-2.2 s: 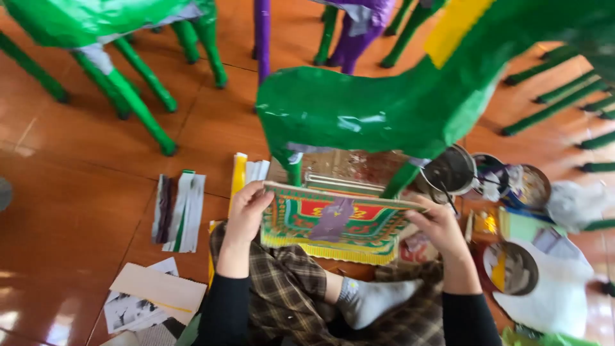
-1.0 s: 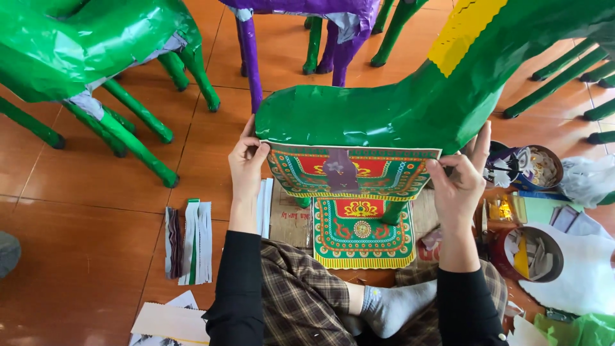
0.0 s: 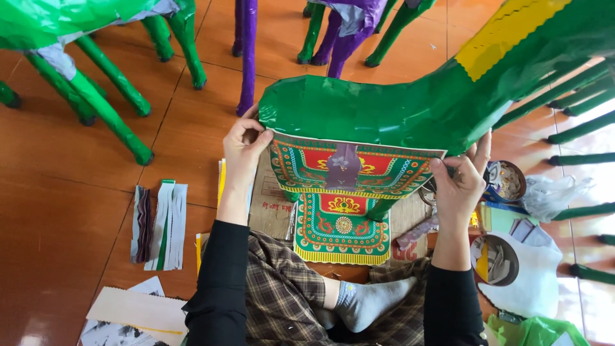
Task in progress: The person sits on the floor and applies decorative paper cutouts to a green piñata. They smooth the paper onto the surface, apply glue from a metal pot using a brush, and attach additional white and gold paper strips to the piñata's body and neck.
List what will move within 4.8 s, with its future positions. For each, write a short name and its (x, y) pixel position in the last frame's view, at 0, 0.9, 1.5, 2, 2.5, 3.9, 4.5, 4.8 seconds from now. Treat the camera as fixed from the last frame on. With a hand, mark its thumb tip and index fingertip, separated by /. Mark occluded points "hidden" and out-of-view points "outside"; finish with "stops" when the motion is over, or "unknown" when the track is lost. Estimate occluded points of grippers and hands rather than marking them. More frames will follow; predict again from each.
patterned paper saddle with purple patch: (348, 167) (362, 173) (358, 170) (351, 175) (343, 173) (350, 176) stops
left hand: (273, 133)/(265, 132) (390, 121)/(376, 96) (393, 119)/(383, 82) (262, 152)/(261, 149) (268, 135)/(264, 136) (265, 168)/(262, 163) (277, 164)/(273, 158) (276, 150)/(273, 153)
right hand: (435, 160)/(444, 169) (428, 164)/(516, 129) (455, 148)/(517, 110) (390, 164)/(381, 166) (306, 138)/(312, 98) (389, 172)/(396, 158) (409, 205)/(425, 191) (408, 201)/(418, 194)

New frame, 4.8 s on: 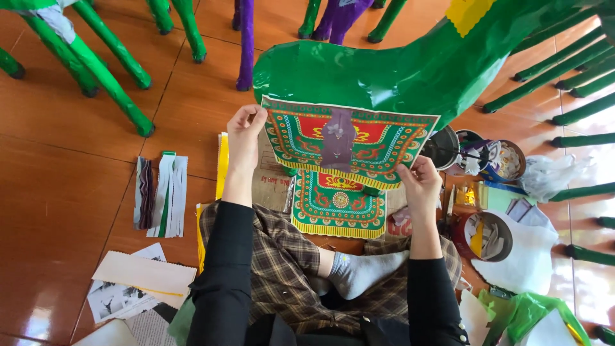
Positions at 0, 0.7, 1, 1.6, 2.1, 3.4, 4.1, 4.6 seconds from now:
patterned paper saddle with purple patch: (341, 140) (339, 146) (339, 147) (342, 136) (342, 137) (351, 127) (343, 131) (350, 132)
left hand: (267, 111)/(265, 114) (268, 106)/(267, 110) (265, 111)/(264, 115) (268, 102)/(263, 107) (272, 101)/(265, 104) (375, 79)/(362, 55) (264, 56)/(258, 40) (262, 106)/(257, 103)
right hand: (397, 165)/(408, 158) (423, 137)/(425, 145) (422, 138)/(423, 145) (428, 129)/(428, 140) (427, 127)/(428, 137) (447, 124)/(467, 113) (441, 167)/(447, 174) (302, 134)/(292, 130)

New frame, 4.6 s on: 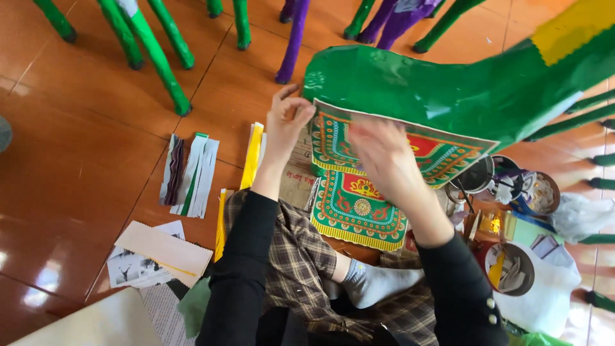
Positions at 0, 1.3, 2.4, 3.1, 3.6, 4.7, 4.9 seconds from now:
patterned paper saddle with purple patch: (404, 149) (390, 143) (383, 150) (384, 152) (390, 152) stops
left hand: (315, 108)/(310, 104) (313, 97)/(302, 93) (317, 155)/(314, 151) (320, 158)/(320, 152) (304, 166)/(304, 161) (284, 142)/(280, 144) (280, 148)/(277, 143)
right hand: (356, 144)/(346, 138) (328, 102)/(335, 59) (414, 199)/(415, 185) (416, 196)/(423, 189) (398, 213)/(400, 213) (353, 240)/(360, 234) (350, 241)/(357, 235)

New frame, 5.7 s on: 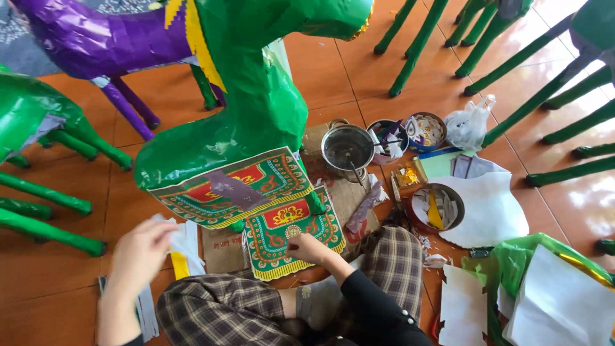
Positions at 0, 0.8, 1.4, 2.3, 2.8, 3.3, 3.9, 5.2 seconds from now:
white paper fringe strip: (173, 234) (289, 233) (317, 87) (293, 68) (295, 61) (293, 66) stops
left hand: (167, 237)/(178, 230) (288, 224)/(293, 225) (261, 87)/(247, 77) outside outside (253, 68)/(245, 58) (305, 252)/(303, 254) (301, 254)/(301, 253)
right hand: (286, 253)/(291, 256) (294, 222)/(290, 218) (289, 15)/(304, 21) outside outside (377, 32)/(366, 27) (448, 223)/(447, 224) (438, 204)/(439, 201)

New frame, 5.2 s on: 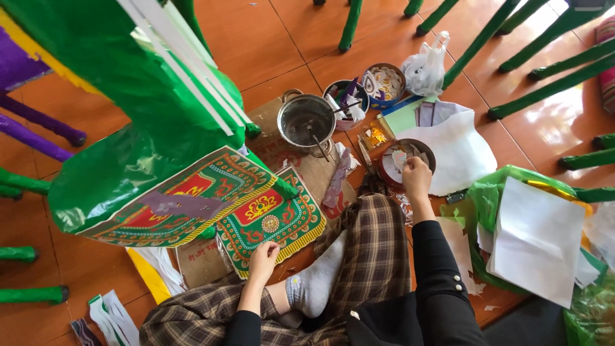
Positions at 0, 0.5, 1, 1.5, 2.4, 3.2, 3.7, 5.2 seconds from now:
colorful paper eye cutout: (400, 160) (393, 141) (323, 135) (316, 148) hidden (297, 187) (258, 200) outside
left hand: (280, 248)/(279, 247) (278, 253)/(274, 249) (284, 255)/(273, 251) (285, 251)/(274, 251) (280, 248)/(272, 252) (288, 227)/(288, 221) (265, 202)/(262, 210) outside
right hand: (407, 164)/(407, 161) (393, 147)/(395, 145) (331, 138)/(330, 134) (321, 142)/(319, 140) (287, 140)/(284, 142) (305, 193)/(296, 181) (284, 212)/(273, 199) outside

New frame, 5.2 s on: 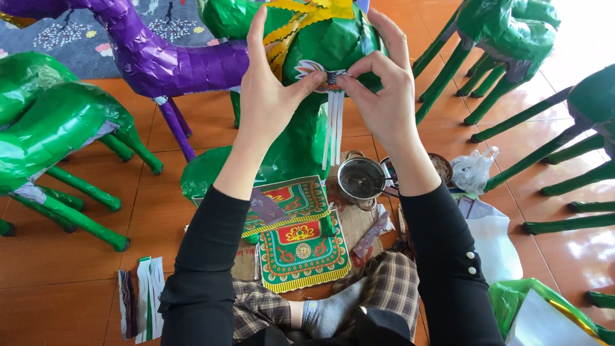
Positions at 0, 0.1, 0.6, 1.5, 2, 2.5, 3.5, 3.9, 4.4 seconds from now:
left hand: (324, 73)/(261, 11) (323, 72)/(262, 11) (319, 72)/(263, 12) (280, 83)/(241, 36) (156, 199)/(143, 187) (199, 256)/(196, 253) (224, 260)/(226, 257) (212, 236)/(211, 234) outside
right hand: (339, 73)/(349, 80) (339, 72)/(350, 80) (350, 72)/(383, 13) (404, 109)/(393, 111) (343, 166)/(327, 165) (344, 202)/(341, 203) (316, 166)/(344, 134) (347, 173)/(356, 160) (370, 235)/(372, 225)

